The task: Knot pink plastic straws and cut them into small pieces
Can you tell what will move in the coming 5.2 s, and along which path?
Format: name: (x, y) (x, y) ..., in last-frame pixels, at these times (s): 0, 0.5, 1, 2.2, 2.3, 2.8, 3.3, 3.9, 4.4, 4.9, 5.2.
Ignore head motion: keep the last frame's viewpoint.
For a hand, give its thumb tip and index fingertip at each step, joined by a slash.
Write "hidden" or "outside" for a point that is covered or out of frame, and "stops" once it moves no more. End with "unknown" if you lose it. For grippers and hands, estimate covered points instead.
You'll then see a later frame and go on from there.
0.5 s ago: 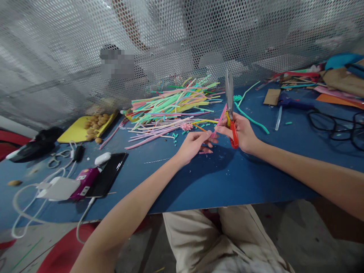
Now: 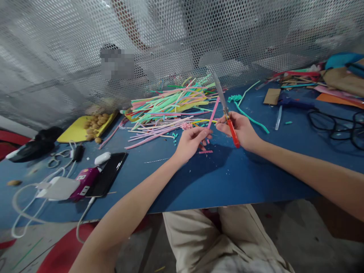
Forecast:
scissors with red and yellow handles: (227, 114) (223, 129) (219, 134) (218, 136) (218, 135) (229, 114) (231, 114) (237, 107) stops
pink plastic straw: (214, 113) (202, 105) (214, 110) (204, 113) (204, 113) (204, 113) (204, 113) (204, 113) (204, 113) (204, 113) (206, 110)
left hand: (211, 131)/(212, 134) (196, 124)/(197, 129) (204, 129)/(205, 134) (204, 131)/(205, 133) (204, 130)/(205, 132) (205, 137)/(205, 137) (205, 138)/(203, 139) (194, 124)/(194, 120) (198, 114)/(199, 114) (197, 109)/(197, 110) (200, 112)/(201, 110)
right hand: (216, 129)/(224, 124) (216, 140)/(228, 135) (215, 148)/(223, 141) (214, 146)/(224, 142) (213, 145)/(223, 140) (219, 126)/(226, 125) (221, 122)/(227, 122) (226, 116)/(231, 120) stops

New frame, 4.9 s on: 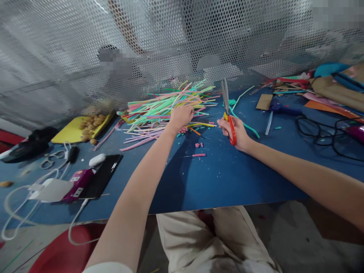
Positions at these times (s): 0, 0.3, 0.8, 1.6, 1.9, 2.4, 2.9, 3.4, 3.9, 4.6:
scissors with red and yellow handles: (228, 113) (227, 113) (231, 112) (244, 109) (244, 109) (231, 109) (242, 105) (240, 108) (237, 110) (236, 110)
pink plastic straw: (199, 116) (200, 114) (213, 109) (212, 116) (213, 113) (212, 126) (213, 140) (212, 111) (227, 112) (224, 114)
left hand: (192, 113)/(192, 113) (195, 116)/(196, 114) (206, 112)/(208, 112) (200, 114)/(203, 113) (202, 111)/(203, 110) (216, 117)/(214, 121) (211, 143)/(209, 141) (213, 111)/(212, 116) (226, 113)/(223, 117) (204, 148)/(197, 145)
right hand: (217, 120)/(223, 124) (217, 121)/(223, 124) (219, 120)/(224, 123) (223, 117)/(233, 116) (222, 118)/(231, 116) (214, 124)/(223, 122) (229, 110)/(230, 122) (221, 120)/(220, 120) (220, 121)/(222, 124) (219, 120)/(222, 122)

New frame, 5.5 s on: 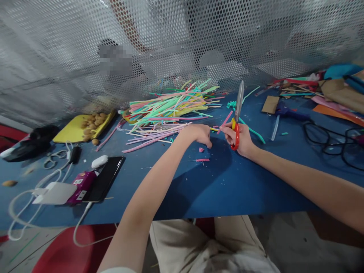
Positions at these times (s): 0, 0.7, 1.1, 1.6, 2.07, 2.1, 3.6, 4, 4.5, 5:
scissors with red and yellow handles: (237, 118) (235, 119) (236, 121) (236, 124) (237, 124) (236, 124) (233, 125) (233, 125) (233, 125) (227, 126)
pink plastic straw: (225, 121) (223, 124) (223, 126) (222, 130) (222, 129) (222, 129) (220, 130) (220, 130) (219, 130) (205, 119)
small knotted pink straw piece: hidden (210, 115) (208, 130) (215, 140) hidden hidden hidden hidden hidden hidden
left hand: (210, 149)/(207, 146) (208, 119)/(206, 119) (207, 129)/(205, 127) (216, 140)/(216, 142) (217, 143)/(219, 144) (217, 143)/(219, 143) (219, 143)/(219, 147) (215, 142)/(218, 146) (219, 145)/(220, 149) (208, 135)/(209, 138)
right hand: (221, 128)/(223, 130) (220, 130)/(221, 132) (220, 133)/(222, 135) (218, 139)/(221, 140) (219, 137)/(221, 138) (219, 137)/(221, 138) (217, 139)/(219, 138) (217, 140)/(219, 138) (217, 140)/(218, 138) (217, 139)/(221, 140)

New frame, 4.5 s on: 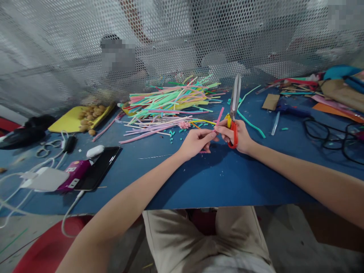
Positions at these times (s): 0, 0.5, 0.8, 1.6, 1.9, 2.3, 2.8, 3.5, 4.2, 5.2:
scissors with red and yellow handles: (233, 114) (227, 116) (226, 117) (220, 127) (221, 130) stops
pink plastic straw: (219, 120) (205, 108) (194, 100) (204, 105) (212, 108) (216, 112) (215, 111) (214, 111) (214, 109) (212, 120)
left hand: (218, 135)/(219, 140) (208, 124)/(208, 128) (196, 116)/(197, 123) (200, 119)/(200, 128) (204, 123)/(203, 131) (208, 126)/(207, 132) stops
right hand: (216, 129)/(218, 129) (217, 129)/(220, 132) (218, 132)/(232, 130) (216, 141)/(224, 134) (216, 143)/(222, 138) (216, 145)/(220, 139) (215, 145)/(220, 139) (216, 144)/(221, 137) (220, 144)/(221, 139) (214, 143)/(218, 135)

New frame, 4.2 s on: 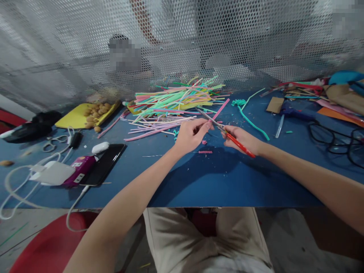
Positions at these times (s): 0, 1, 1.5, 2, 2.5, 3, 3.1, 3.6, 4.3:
scissors with red and yellow handles: (223, 130) (223, 130) (223, 129) (226, 128) (247, 114) (248, 113) (255, 109) stops
pink plastic straw: (220, 110) (218, 121) (206, 118) (209, 119) (223, 122) (223, 125) stops
left hand: (212, 124)/(212, 131) (212, 124)/(212, 131) (205, 116)/(205, 125) (208, 118)/(209, 126) (218, 128)/(219, 134) (218, 130)/(221, 133) (215, 125)/(220, 128) (220, 131)/(224, 137) (222, 131)/(224, 135)
right hand: (225, 145)/(225, 139) (219, 143)/(222, 136) (224, 143)/(225, 143) (229, 137)/(227, 144) (225, 128)/(234, 122) (225, 127)/(234, 123) (229, 123)/(239, 120) stops

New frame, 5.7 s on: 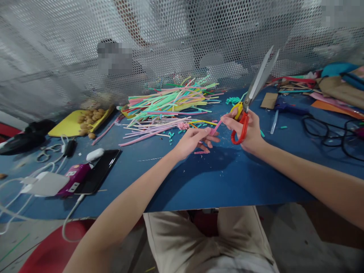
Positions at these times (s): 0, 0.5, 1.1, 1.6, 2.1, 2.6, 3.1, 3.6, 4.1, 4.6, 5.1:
scissors with red and yellow handles: (246, 104) (246, 104) (237, 112) (225, 120) (223, 125) (221, 127) (220, 129) (218, 130) stops
pink plastic straw: (217, 126) (218, 126) (209, 116) (195, 106) (203, 110) (209, 114) (210, 115) (210, 115) (208, 114) (208, 114) hidden
left hand: (213, 129)/(218, 136) (216, 133)/(219, 134) (209, 127)/(211, 129) (197, 117)/(200, 116) (204, 122)/(204, 125) (208, 126)/(208, 128) (208, 127)/(209, 129) (207, 126)/(206, 130) stops
right hand: (222, 119)/(234, 117) (222, 120)/(233, 118) (219, 125)/(229, 118) (219, 131)/(227, 126) (219, 136)/(226, 130) (219, 139)/(224, 134) (218, 143)/(222, 136) (216, 145)/(220, 138) (214, 144)/(220, 137) (222, 144)/(221, 138) (221, 143)/(221, 139)

